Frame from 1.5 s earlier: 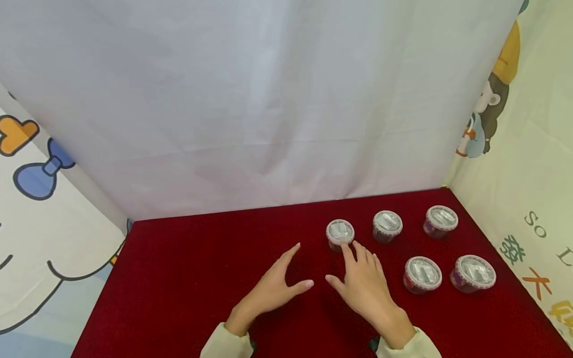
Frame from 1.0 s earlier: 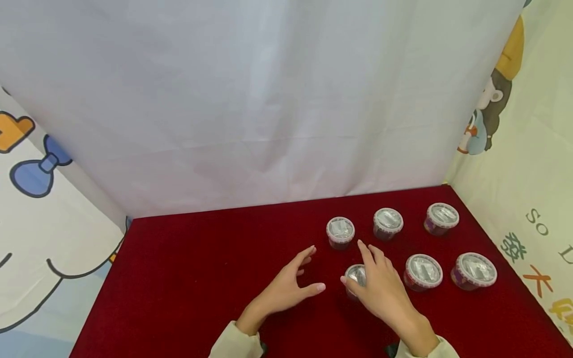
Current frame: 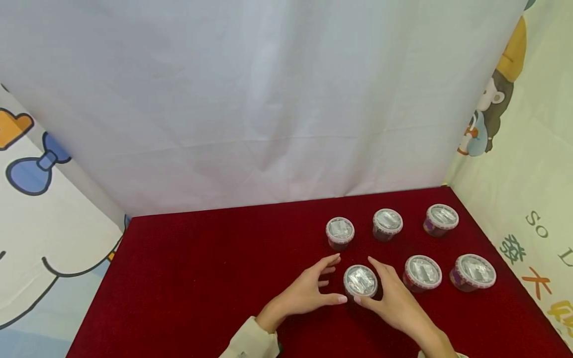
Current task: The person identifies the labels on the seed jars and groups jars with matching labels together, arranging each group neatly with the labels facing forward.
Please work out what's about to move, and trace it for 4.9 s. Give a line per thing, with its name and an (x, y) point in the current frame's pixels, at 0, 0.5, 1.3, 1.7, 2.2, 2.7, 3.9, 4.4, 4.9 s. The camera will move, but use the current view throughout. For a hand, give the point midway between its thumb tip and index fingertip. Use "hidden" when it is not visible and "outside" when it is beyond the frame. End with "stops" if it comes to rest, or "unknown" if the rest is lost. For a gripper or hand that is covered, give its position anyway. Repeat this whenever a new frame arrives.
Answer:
seed jar with green label: (360, 283) (359, 284) (342, 279) (328, 267) (320, 262) (316, 264) (302, 261) stops
left hand: (336, 268) (344, 272) (330, 269) (317, 256) (309, 249) (305, 247) (294, 244) stops
right hand: (352, 272) (355, 277) (338, 271) (329, 257) (320, 249) (317, 248) (307, 243) (303, 242) (301, 243)

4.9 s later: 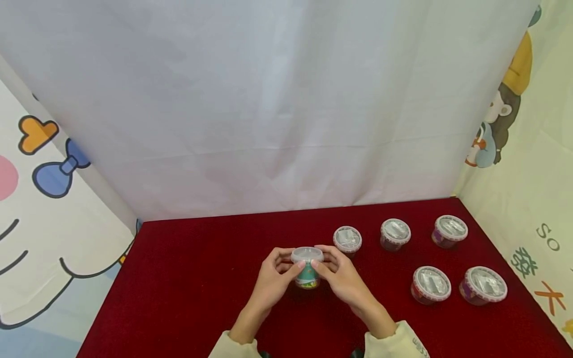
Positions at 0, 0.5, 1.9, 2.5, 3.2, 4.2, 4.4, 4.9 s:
seed jar with green label: (307, 267) (304, 267) (294, 269) (281, 265) (257, 257) (232, 248) (228, 247) (223, 245)
left hand: (297, 251) (293, 251) (282, 250) (271, 249) (247, 243) (223, 239) (220, 239) (216, 238)
right hand: (308, 250) (308, 248) (297, 249) (284, 246) (260, 241) (235, 237) (232, 236) (228, 236)

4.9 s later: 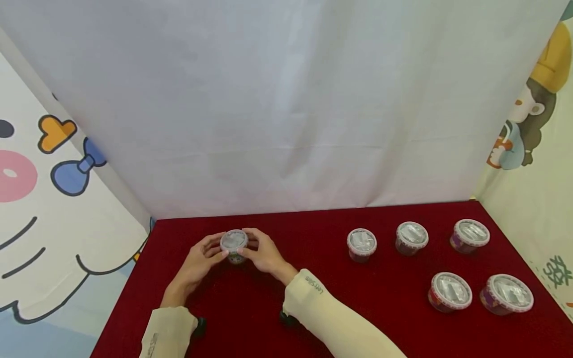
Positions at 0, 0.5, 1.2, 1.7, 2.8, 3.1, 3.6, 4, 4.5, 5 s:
left hand: (228, 238) (226, 239) (223, 240) (236, 236) (286, 242) (296, 243) (309, 245) (319, 244) (328, 243) (333, 241)
right hand: (240, 236) (238, 236) (252, 235) (276, 233) (313, 236) (322, 236) (336, 238) (347, 239) (360, 242) (367, 244)

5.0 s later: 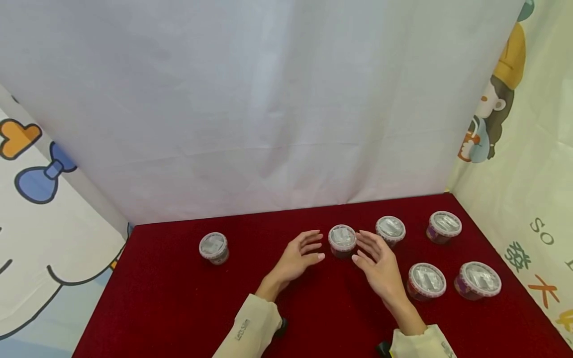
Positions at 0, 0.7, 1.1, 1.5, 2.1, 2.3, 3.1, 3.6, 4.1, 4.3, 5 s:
seed jar with red label: (342, 241) (342, 241) (341, 241) (341, 240) (334, 243) (330, 245) (319, 255) (314, 258) (310, 258) (309, 259) (304, 260)
left hand: (316, 238) (324, 237) (326, 236) (328, 238) (319, 238) (316, 238) (310, 242) (304, 242) (300, 243) (298, 242) (293, 244)
right hand: (348, 240) (349, 239) (345, 239) (342, 238) (333, 238) (331, 239) (319, 243) (316, 241) (310, 240) (310, 240) (306, 241)

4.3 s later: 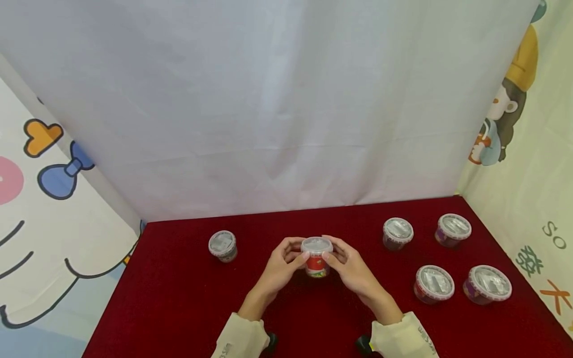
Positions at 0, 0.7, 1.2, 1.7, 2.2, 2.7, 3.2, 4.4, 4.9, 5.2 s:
seed jar with red label: (316, 257) (312, 258) (307, 257) (303, 257) (302, 257) (297, 253) (292, 245) stops
left hand: (305, 242) (300, 243) (297, 243) (293, 242) (291, 242) (287, 240) stops
right hand: (317, 240) (313, 240) (309, 240) (305, 239) (304, 239) (299, 238) (295, 232) (295, 233) (299, 233) (307, 232)

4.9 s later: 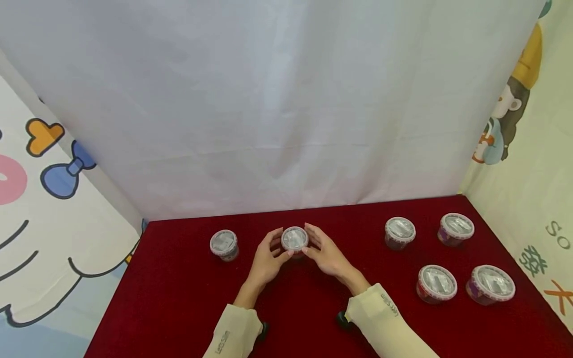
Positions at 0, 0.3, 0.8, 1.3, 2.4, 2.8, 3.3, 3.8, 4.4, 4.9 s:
left hand: (284, 236) (286, 235) (298, 240) (318, 248) (348, 256) (361, 262) (379, 268) (394, 271) (411, 275) (413, 278)
right hand: (301, 232) (309, 231) (320, 234) (335, 238) (373, 246) (389, 249) (414, 253) (434, 261) (432, 275) (429, 276)

